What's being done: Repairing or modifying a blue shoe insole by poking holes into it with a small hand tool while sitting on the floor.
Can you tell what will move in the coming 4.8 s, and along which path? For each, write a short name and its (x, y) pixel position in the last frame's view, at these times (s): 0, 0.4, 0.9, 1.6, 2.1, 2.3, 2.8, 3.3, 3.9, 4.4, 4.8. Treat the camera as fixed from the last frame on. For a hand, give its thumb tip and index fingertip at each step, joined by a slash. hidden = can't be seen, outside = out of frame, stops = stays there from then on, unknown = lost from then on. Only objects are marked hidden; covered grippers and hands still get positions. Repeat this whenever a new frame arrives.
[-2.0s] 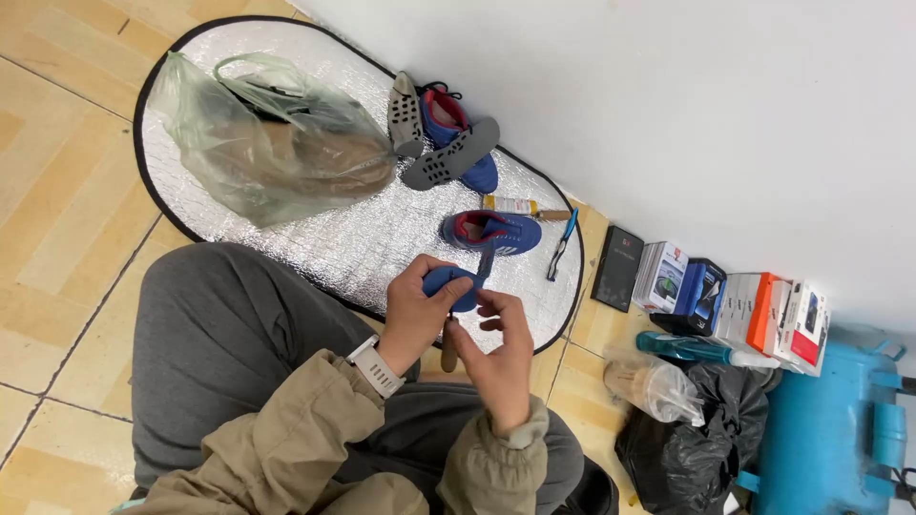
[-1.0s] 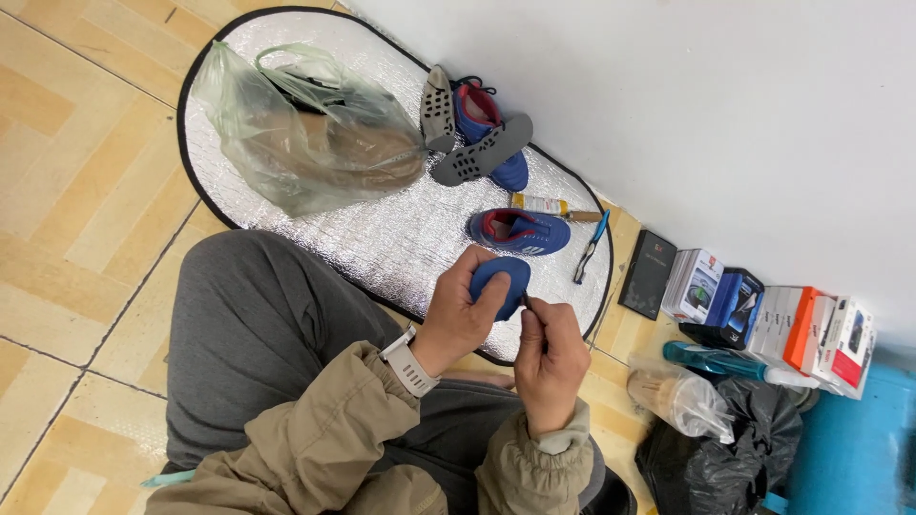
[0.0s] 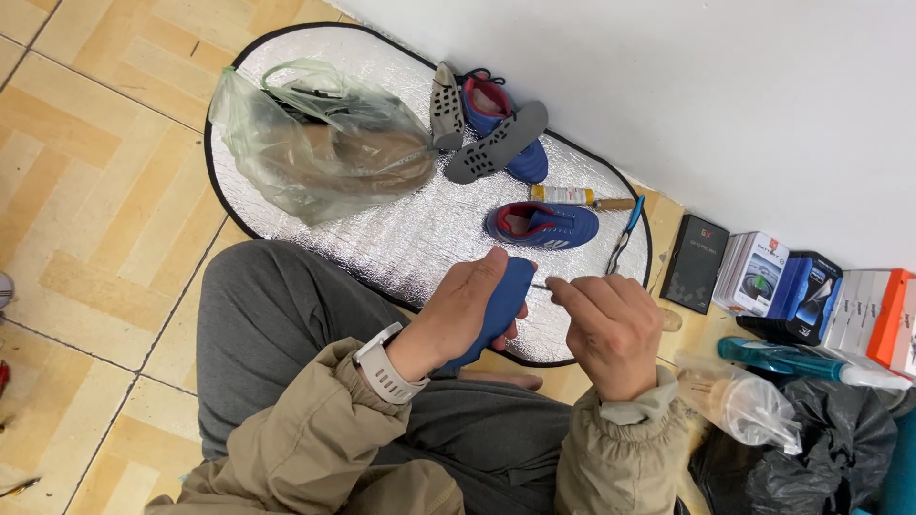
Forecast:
blue shoe insole: (497, 313) (501, 316) (500, 324) (521, 314) (525, 313) (532, 318) (530, 318) stops
small wooden-handled blade tool: (604, 303) (607, 305) (605, 304) (553, 297) (536, 300) (556, 305) (544, 302) (546, 304) (533, 306) (543, 305) (535, 305)
left hand: (497, 239)/(526, 301) (503, 245)/(526, 313) (503, 252)/(528, 314) (509, 266)/(549, 288) (510, 281)/(552, 266) (515, 288)/(556, 272) (513, 298)/(551, 279) (512, 303)/(550, 281) (506, 302)/(548, 282) (506, 298)/(552, 276) (501, 296)/(548, 279)
right hand: (594, 290)/(544, 287) (591, 287)/(548, 289) (584, 278)/(552, 283) (564, 292)/(553, 287) (545, 305)/(543, 299) (550, 307)/(549, 298) (540, 311)/(538, 301) (538, 316)/(535, 303) (530, 313)/(529, 299) stops

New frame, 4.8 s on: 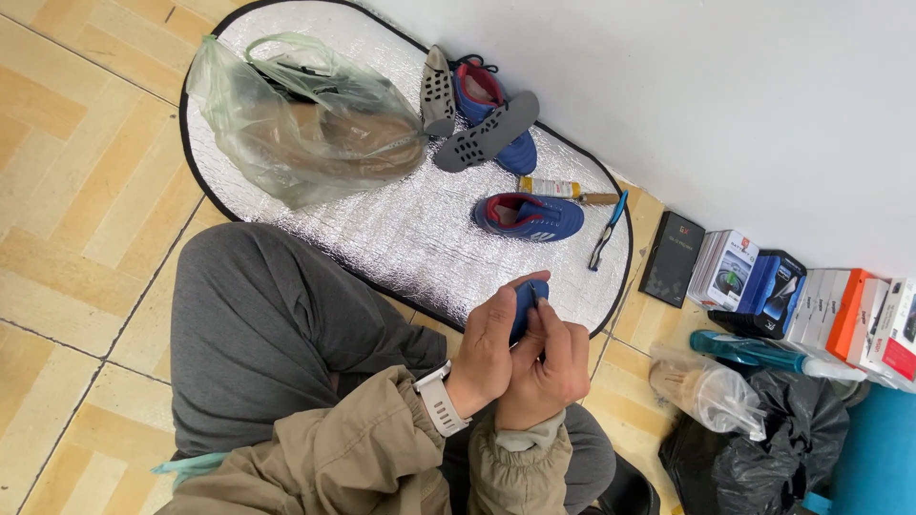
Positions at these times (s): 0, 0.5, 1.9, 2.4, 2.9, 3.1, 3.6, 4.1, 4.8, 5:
blue shoe insole: (524, 312) (526, 312) (490, 315) (496, 317) (501, 321) (500, 321) (499, 316) stops
small wooden-handled blade tool: (535, 298) (537, 299) (519, 338) (518, 325) (517, 330) (518, 329) (516, 323) stops
black smartphone: hidden hidden hidden (745, 387) (703, 382) (652, 362) (616, 351) (618, 351) (614, 349) (625, 354)
left hand: (501, 288)/(549, 271) (505, 288)/(550, 271) (489, 271)/(499, 266) (502, 270)/(501, 259) (508, 276)/(502, 266) (508, 277)/(503, 264) (506, 271)/(500, 261) stops
right hand: (527, 307)/(525, 289) (527, 310)/(526, 289) outside/(484, 501) (735, 441)/(742, 383) (690, 410)/(699, 375) (649, 382)/(650, 359) (610, 373)/(616, 351) (618, 348)/(622, 360) (587, 337)/(622, 354) (596, 342)/(631, 358)

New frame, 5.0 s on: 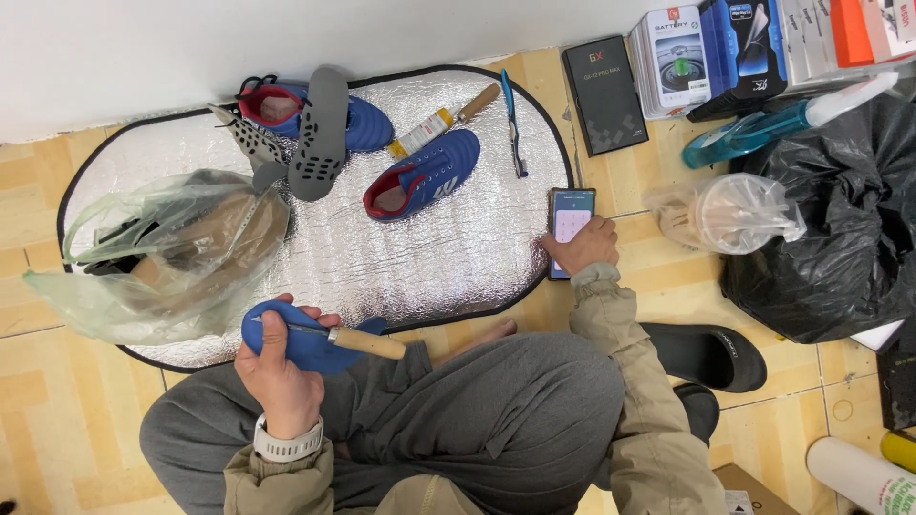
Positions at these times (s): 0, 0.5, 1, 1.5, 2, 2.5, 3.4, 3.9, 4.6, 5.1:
blue shoe insole: (309, 346) (311, 345) (318, 347) (321, 347) (388, 323) (387, 326) (373, 330) stops
small wooden-handled blade tool: (338, 336) (341, 337) (347, 338) (352, 340) (404, 300) (429, 295) (632, 199) (617, 239) (607, 234) hidden
left hand: (268, 316)/(283, 298) (275, 316)/(289, 298) (282, 314)/(301, 300) (286, 313)/(305, 299) (376, 290)/(383, 280) (382, 294)/(392, 267) (318, 289)/(370, 274) (326, 289)/(380, 278) stops
right hand: (545, 238)/(593, 226) (557, 230)/(604, 224) (549, 229)/(597, 212) (548, 225)/(593, 216) (390, 339)/(380, 285) (418, 295)/(416, 290) (599, 207)/(621, 202) (584, 263)/(610, 251) (580, 257)/(605, 249) (555, 223)/(598, 220)

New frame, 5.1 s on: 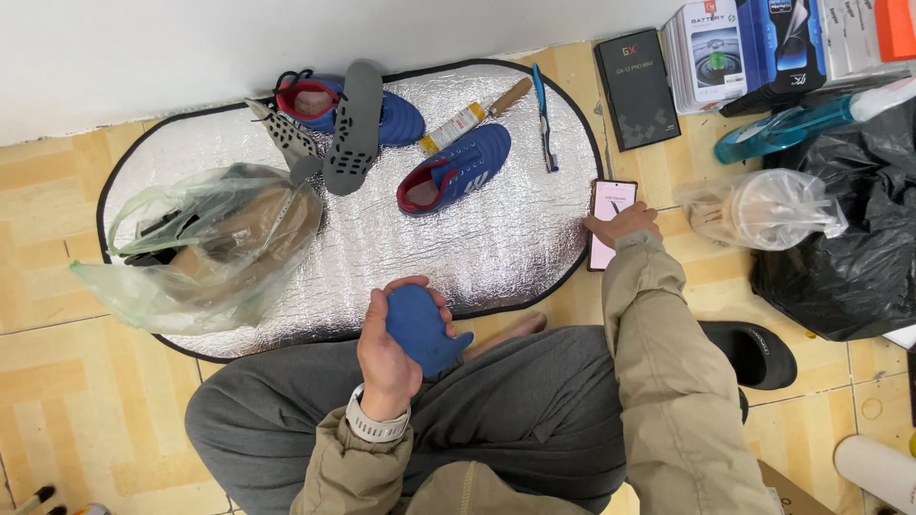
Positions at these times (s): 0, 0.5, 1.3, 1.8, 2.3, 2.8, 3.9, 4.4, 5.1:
blue shoe insole: (421, 330) (422, 337) (391, 351) (352, 366) (361, 371) (370, 365) stops
black smartphone: (613, 225) (625, 216) (595, 236) stops
left hand: (371, 288)/(421, 278) (374, 296)/(425, 285) (302, 315)/(368, 283) (278, 356)/(367, 299) (296, 360)/(391, 304) (312, 353)/(396, 301) (319, 368)/(388, 294) (316, 366)/(373, 291) (336, 361)/(380, 292)
right hand: (590, 217)/(635, 214) (601, 205)/(651, 206) (488, 251)/(464, 226) (377, 360)/(352, 346) (382, 363)/(363, 354) (402, 360)/(371, 343) (400, 338)/(362, 342) (393, 361)/(367, 350) (395, 351)/(374, 345)

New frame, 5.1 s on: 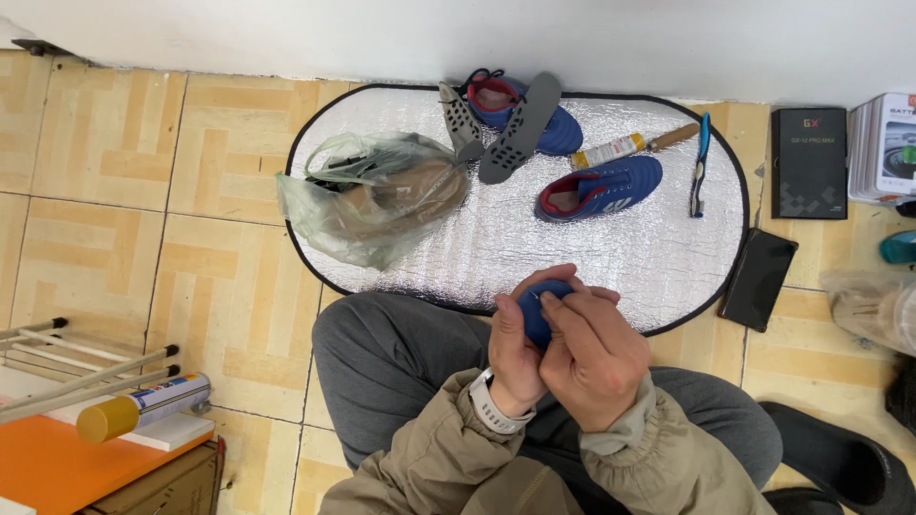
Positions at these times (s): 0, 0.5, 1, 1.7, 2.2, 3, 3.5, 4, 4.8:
blue shoe insole: (535, 312) (535, 314) (536, 313) (533, 312) (530, 313) (552, 332) stops
small wooden-handled blade tool: (541, 298) (539, 297) (535, 300) (540, 298) (533, 303) (575, 274) (581, 275) (571, 275) (566, 274)
left hand: (512, 302)/(555, 261) (521, 304)/(560, 262) (527, 302)/(562, 259) (541, 310)/(570, 263) (539, 308)/(565, 256) (521, 291)/(549, 249) (526, 298)/(557, 245) (535, 309)/(565, 258) (530, 301)/(556, 251)
right hand: (559, 313)/(549, 299) (553, 311)/(549, 301) (555, 297)/(534, 299) (562, 295)/(540, 295) (556, 300)/(531, 302) (581, 279)/(576, 276) (588, 281)/(579, 274) (582, 292)/(580, 280) (579, 276)/(568, 275)

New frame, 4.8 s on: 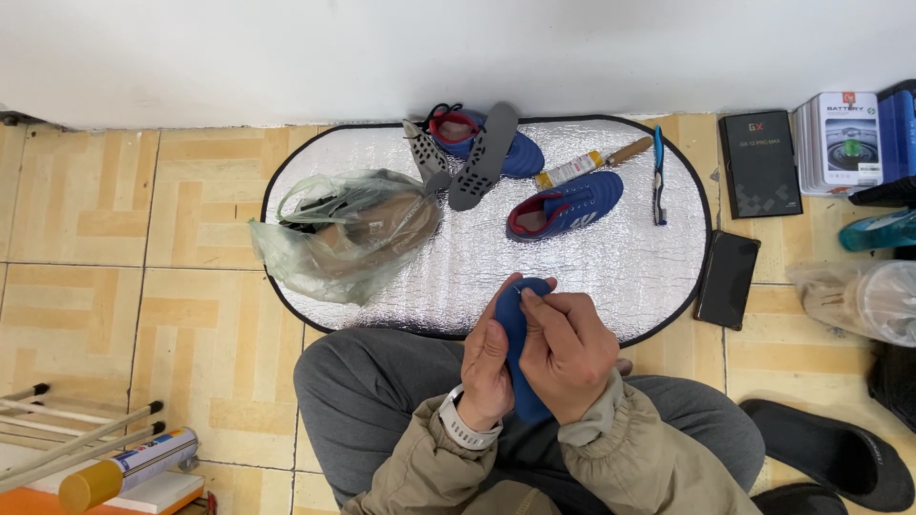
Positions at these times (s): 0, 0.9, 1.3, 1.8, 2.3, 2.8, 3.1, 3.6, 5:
blue shoe insole: (514, 345) (512, 343) (514, 342) (519, 336) (524, 340) (520, 337) (517, 313) (517, 286) (521, 324)
small wooden-handled blade tool: (521, 292) (519, 294) (518, 299) (531, 290) (528, 299) (527, 293) (532, 278) (552, 252) hidden
left hand: (490, 321)/(513, 269) (479, 320)/(494, 267) (483, 320)/(499, 269) (497, 323)/(516, 273) (489, 325)/(502, 272) (488, 319)/(498, 266) (495, 314)/(511, 267) (509, 303)/(521, 257) (503, 304)/(519, 260)
right hand: (534, 292)/(522, 293) (530, 306)/(525, 298) (534, 297)/(525, 299) (558, 291)/(543, 292) (543, 299)/(529, 302) (540, 289)/(530, 293) (545, 275)/(534, 278) (563, 255)/(547, 253) (547, 280)/(523, 283)

